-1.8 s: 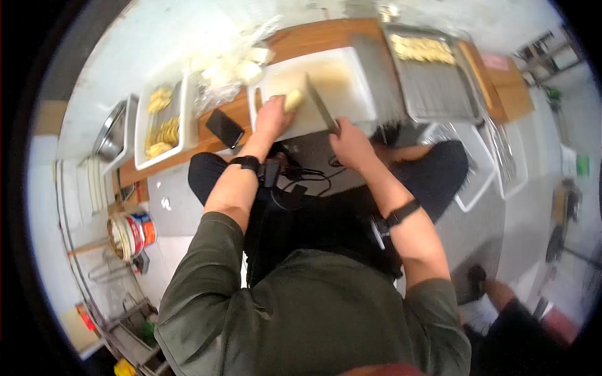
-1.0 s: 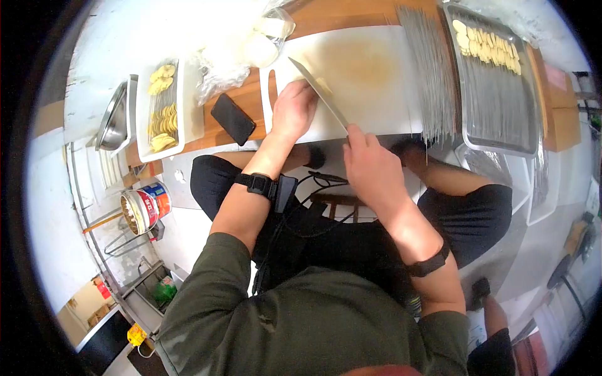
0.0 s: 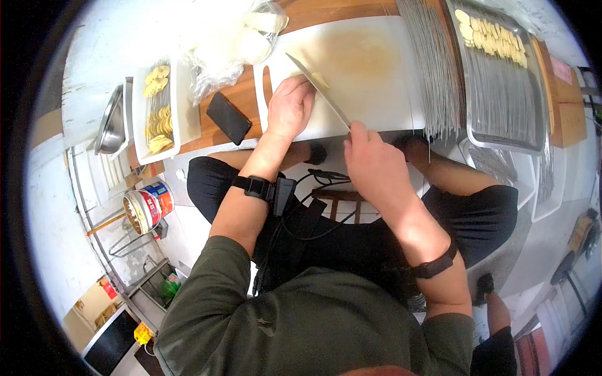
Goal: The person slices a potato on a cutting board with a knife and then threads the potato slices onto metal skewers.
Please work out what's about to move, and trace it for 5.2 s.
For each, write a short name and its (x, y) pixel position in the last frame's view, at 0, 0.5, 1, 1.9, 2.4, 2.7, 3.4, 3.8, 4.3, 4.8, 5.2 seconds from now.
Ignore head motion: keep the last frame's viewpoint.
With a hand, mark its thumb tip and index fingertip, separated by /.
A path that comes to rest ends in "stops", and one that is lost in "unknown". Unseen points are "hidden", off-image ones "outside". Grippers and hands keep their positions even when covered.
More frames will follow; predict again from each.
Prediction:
steel cleaver with wooden handle: (320, 90) (321, 90) (323, 89) (347, 87) (343, 82) (320, 93) (322, 98) (323, 96) (323, 94) (358, 79) (353, 69)
right hand: (348, 142)/(359, 136) (359, 143)/(362, 139) (358, 141)/(362, 135) (364, 118)/(364, 129) (360, 126)/(370, 122) (351, 141)/(361, 136) (353, 147)/(362, 145) (361, 150)/(364, 143) (359, 141)/(361, 137) (376, 104)/(376, 113) (368, 105)/(372, 109)

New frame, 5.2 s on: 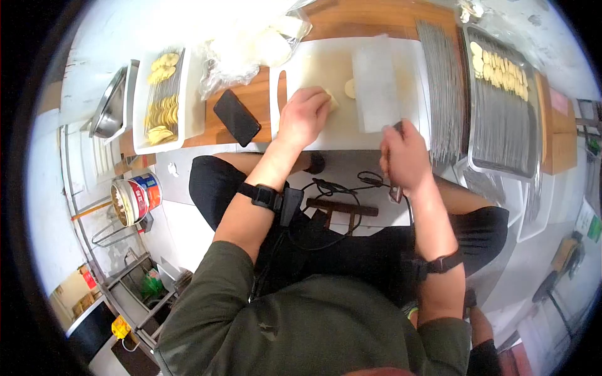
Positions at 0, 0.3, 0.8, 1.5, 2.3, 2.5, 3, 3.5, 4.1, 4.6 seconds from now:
steel cleaver with wooden handle: (376, 86) (335, 106) (340, 111) (339, 108) (367, 93) (350, 102) (336, 113) (337, 114) (334, 108) (385, 90)
right hand: (386, 123)/(388, 127) (359, 159)/(369, 157) (363, 164)/(372, 161) (363, 157)/(371, 157) (373, 125)/(371, 133) (365, 147)/(374, 142) (359, 166)/(368, 163) (363, 168)/(372, 165) (363, 158)/(367, 155) (399, 117)/(394, 123)

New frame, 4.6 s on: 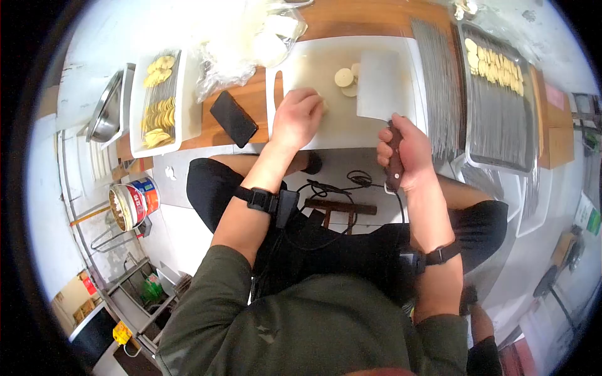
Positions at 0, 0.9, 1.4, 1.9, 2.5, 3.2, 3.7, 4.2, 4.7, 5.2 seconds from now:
steel cleaver with wooden handle: (380, 87) (328, 114) (331, 117) (330, 116) (332, 109) (369, 79) (324, 118) (326, 116) (340, 105) (377, 86)
right hand: (395, 114)/(390, 121) (353, 167)/(362, 164) (357, 169)/(365, 168) (362, 171)/(364, 165) (359, 156)/(363, 151) (374, 117)/(375, 123) (348, 171)/(357, 165) (357, 169)/(360, 163) (357, 145)/(362, 144) (387, 120)/(386, 129)

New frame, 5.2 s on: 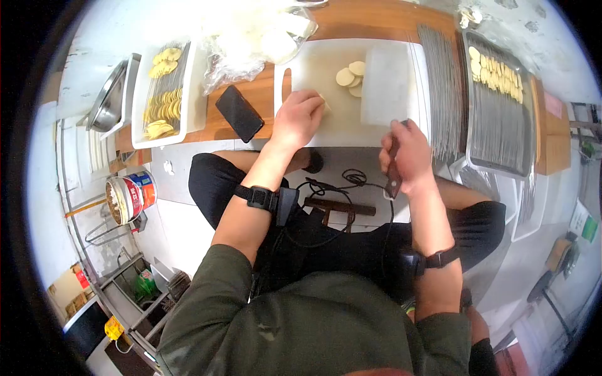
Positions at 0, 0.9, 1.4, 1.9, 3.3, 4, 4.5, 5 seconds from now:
steel cleaver with wooden handle: (386, 87) (333, 120) (332, 117) (330, 114) (329, 123) (327, 118) (342, 112) (363, 94)
right hand: (394, 120)/(392, 129) (356, 173)/(364, 170) (359, 171)/(364, 168) (358, 162)/(360, 156) (348, 173)/(360, 169) (356, 172)/(359, 168) (358, 149)/(364, 146) (372, 138)/(379, 142)

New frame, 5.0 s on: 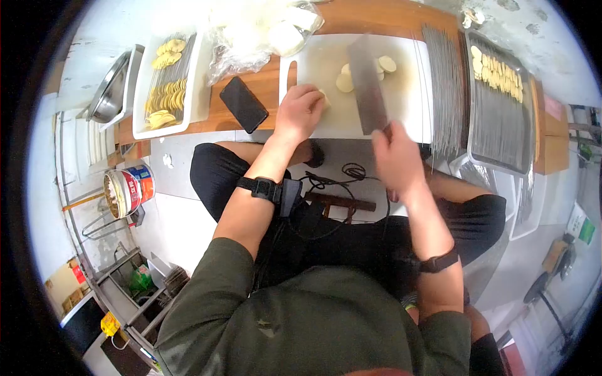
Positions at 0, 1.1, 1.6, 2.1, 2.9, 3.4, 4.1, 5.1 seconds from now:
steel cleaver with wooden handle: (369, 86) (331, 114) (330, 110) (354, 96) (327, 120) (329, 118) (333, 112) (323, 119)
right hand: (378, 130)/(384, 133) (352, 164)/(362, 163) (356, 161)/(358, 156) (360, 130)/(358, 139) (350, 169)/(359, 169) (353, 171)/(359, 169) (353, 152)/(361, 149) (343, 167)/(352, 166)

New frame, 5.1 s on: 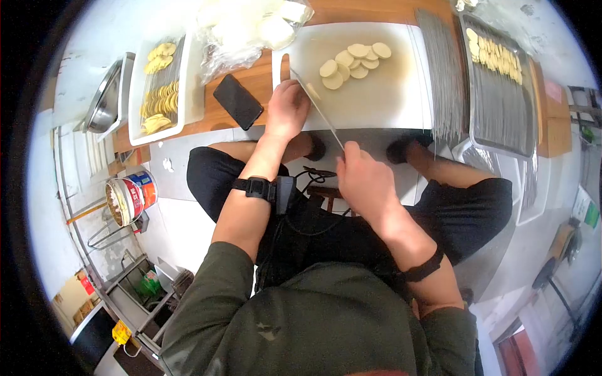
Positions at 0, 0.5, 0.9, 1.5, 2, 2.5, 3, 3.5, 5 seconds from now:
steel cleaver with wooden handle: (318, 109) (319, 110) (318, 108) (329, 92) (347, 62) (328, 79) (316, 112) (314, 112) (409, 81)
left hand: (306, 94)/(304, 85) (307, 94)/(305, 86) (306, 95)/(305, 88) (304, 93)/(305, 88) (302, 91)/(303, 89) (301, 94)/(299, 88) (303, 96)/(301, 88) (303, 96)/(301, 90) (319, 91)/(309, 74)
right hand: (342, 157)/(352, 155) (345, 161)/(354, 159) (347, 158)/(352, 155) (345, 126)/(355, 125) (361, 80)/(360, 90) (349, 123)/(360, 122) (339, 161)/(350, 159) (341, 163)/(350, 162) (413, 115)/(414, 127)

